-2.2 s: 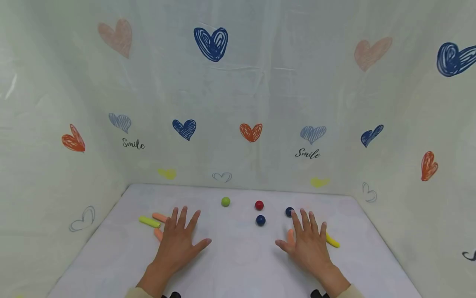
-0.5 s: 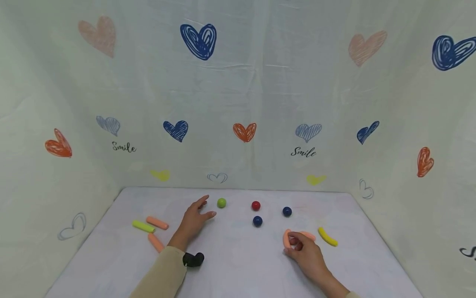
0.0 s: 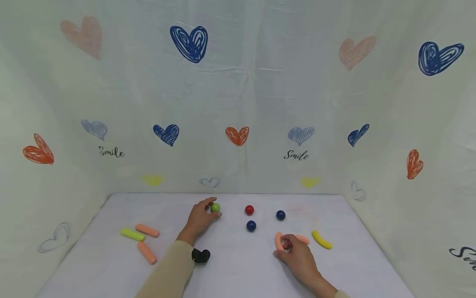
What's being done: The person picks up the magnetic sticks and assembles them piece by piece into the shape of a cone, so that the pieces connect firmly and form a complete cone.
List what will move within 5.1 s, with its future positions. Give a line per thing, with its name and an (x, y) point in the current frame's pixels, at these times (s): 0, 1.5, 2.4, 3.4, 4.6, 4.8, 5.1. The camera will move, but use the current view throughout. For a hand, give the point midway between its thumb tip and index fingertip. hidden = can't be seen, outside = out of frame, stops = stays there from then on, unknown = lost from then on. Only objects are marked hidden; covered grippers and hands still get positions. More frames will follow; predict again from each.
green magnetic ball: (215, 208) (213, 236) (216, 245) (226, 247) stops
curved pink magnetic stick: (278, 241) (266, 248) (259, 246) (239, 248) (236, 253) (235, 262) (228, 265)
left hand: (215, 208) (212, 239) (215, 247) (225, 249) stops
right hand: (277, 249) (267, 245) (256, 253) (238, 256) (236, 261) (235, 265) (232, 270)

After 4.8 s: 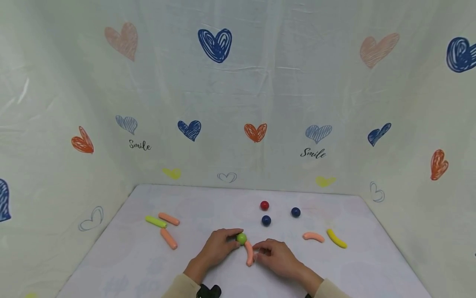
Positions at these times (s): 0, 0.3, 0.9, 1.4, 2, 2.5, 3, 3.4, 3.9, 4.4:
green magnetic ball: (241, 238) (242, 237) (246, 248) (246, 249) stops
curved pink magnetic stick: (250, 253) (243, 256) (236, 253) stops
curved pink magnetic stick: (313, 236) (313, 236) (313, 236) (313, 236) (312, 236) (304, 240) (303, 239) (302, 239) (296, 237) (275, 240)
left hand: (240, 240) (239, 241) (242, 252) (238, 257) stops
right hand: (250, 256) (247, 261) (250, 263) (274, 252) (312, 235) (306, 244) (299, 244) (298, 244) (291, 241) (270, 245)

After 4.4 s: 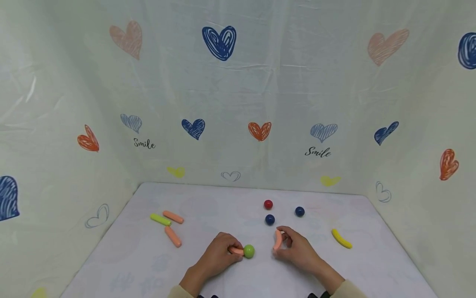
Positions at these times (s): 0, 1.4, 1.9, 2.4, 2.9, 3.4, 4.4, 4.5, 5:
green magnetic ball: (249, 251) (250, 253) (249, 253) (250, 252) (249, 253) (250, 253) (249, 254) (249, 254) (259, 252)
curved pink magnetic stick: (237, 251) (237, 252) (237, 252) (237, 252) (236, 252) (236, 252) (235, 252) (234, 253) (247, 263)
curved pink magnetic stick: (279, 239) (261, 243) (261, 243) (258, 244) (259, 243) (258, 241) (257, 240) stops
left hand: (241, 257) (241, 259) (242, 260) (242, 260) (242, 259) (243, 258) (239, 254) (235, 254) (243, 266)
right hand: (273, 244) (255, 247) (254, 248) (247, 258) (249, 249) (252, 249) (254, 242) (253, 243) (258, 253)

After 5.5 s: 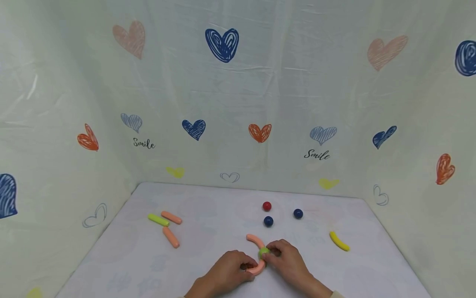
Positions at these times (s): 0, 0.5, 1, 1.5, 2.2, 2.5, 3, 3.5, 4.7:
dark blue magnetic ball: (268, 221) (268, 221) (268, 221) (268, 221) (268, 221) (268, 221) (266, 221) (243, 226) (243, 239)
left hand: (256, 277) (256, 277) (256, 276) (252, 268) (263, 221) (267, 223) (267, 226) (242, 230) (242, 243)

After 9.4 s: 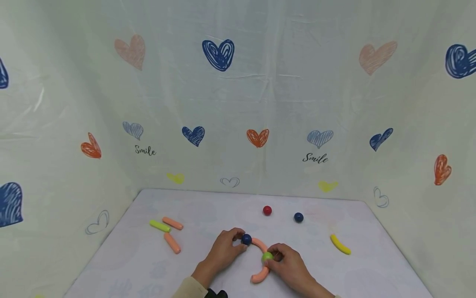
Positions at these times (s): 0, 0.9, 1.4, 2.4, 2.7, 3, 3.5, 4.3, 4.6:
green magnetic ball: (268, 257) (266, 258) (263, 260) (235, 262) (230, 258) hidden hidden hidden hidden
curved pink magnetic stick: (260, 276) (260, 274) (253, 273) (229, 246) (223, 239) (224, 236) (227, 232) stops
curved pink magnetic stick: (260, 243) (259, 243) (260, 244) (250, 258) (245, 260) (246, 258) (242, 258) stops
dark blue magnetic ball: (246, 239) (246, 239) (248, 237) (252, 242) (253, 245) (254, 245) (252, 251) stops
curved yellow magnetic stick: (340, 245) (340, 245) (340, 245) (340, 245) (340, 245) (340, 245) (340, 245) (331, 243) (327, 245)
left hand: (244, 242) (254, 281) (246, 275) (235, 267) (228, 261) (245, 262) (241, 262) stops
right hand: (264, 260) (263, 260) (262, 263) (256, 272) (259, 270) (264, 264) (304, 244) (328, 246) (324, 248)

